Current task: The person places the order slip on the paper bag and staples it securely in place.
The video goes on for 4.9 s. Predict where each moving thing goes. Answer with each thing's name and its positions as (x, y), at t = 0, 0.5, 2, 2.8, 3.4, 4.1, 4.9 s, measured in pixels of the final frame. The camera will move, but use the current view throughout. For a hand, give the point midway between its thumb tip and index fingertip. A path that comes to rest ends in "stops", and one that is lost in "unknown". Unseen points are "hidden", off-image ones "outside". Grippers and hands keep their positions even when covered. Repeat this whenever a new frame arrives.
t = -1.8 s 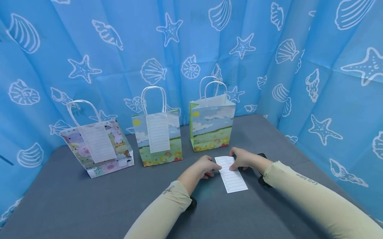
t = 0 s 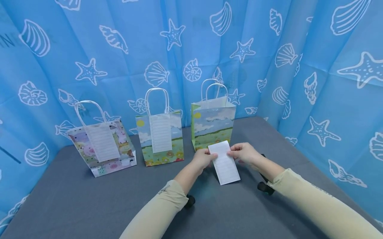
white order slip: (224, 163) (222, 148) (216, 125) (215, 129) (217, 130) (214, 130) (214, 129)
paper bag with meadow print: (213, 125) (213, 125) (212, 127) (214, 134) stops
left hand: (220, 155) (219, 141) (210, 103) (212, 115) stops
right hand: (230, 154) (231, 138) (227, 117) (233, 108) (230, 108) (227, 113) (226, 114)

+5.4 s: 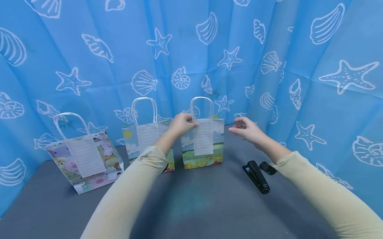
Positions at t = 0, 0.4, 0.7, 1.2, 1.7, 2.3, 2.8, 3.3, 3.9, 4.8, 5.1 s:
black stapler: (256, 177) (256, 177) (256, 177) (256, 176) (259, 174) (258, 161) (259, 146) (257, 153) (240, 148) (229, 158) (227, 169)
right hand: (235, 124) (253, 142) (258, 158) (260, 182) (263, 175) (263, 159) (268, 139) (264, 139) (244, 131) (234, 142) (232, 152)

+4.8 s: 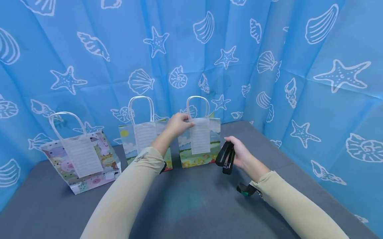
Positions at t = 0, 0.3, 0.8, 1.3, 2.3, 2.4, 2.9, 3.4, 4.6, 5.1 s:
black stapler: (226, 157) (224, 167) (229, 171) (225, 167) (204, 101) (203, 102) (197, 106) (197, 106) (199, 108) (200, 108)
left hand: (197, 124) (197, 124) (197, 124) (197, 124) (197, 125) (196, 125) (195, 124) (195, 124) (198, 124) (207, 122)
right hand: (231, 141) (229, 151) (234, 160) (231, 156) (207, 92) (205, 93) (198, 99) (198, 100) (199, 102) (201, 103)

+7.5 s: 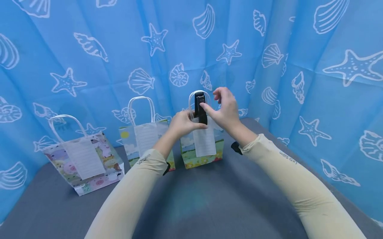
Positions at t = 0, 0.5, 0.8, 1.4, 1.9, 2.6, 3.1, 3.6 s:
white order slip: (204, 138) (211, 138) (211, 139) (212, 139) (211, 137) (209, 135) (206, 131) (204, 129)
black stapler: (201, 109) (210, 108) (210, 112) (209, 114) (216, 108) (248, 129) (255, 172) hidden
paper bag with meadow print: (202, 143) (208, 142) (207, 144) (207, 145) (206, 144) (206, 140) (204, 135) (204, 135)
left hand: (206, 123) (203, 119) (205, 122) (205, 117) (201, 115) (202, 120) (200, 116) unknown
right hand: (208, 101) (215, 95) (212, 100) (209, 102) (223, 94) (261, 127) (270, 167) unknown

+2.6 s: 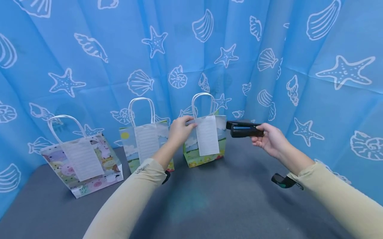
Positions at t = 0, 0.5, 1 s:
black stapler: (245, 129) (252, 172) hidden
right hand: (258, 127) (267, 166) unknown

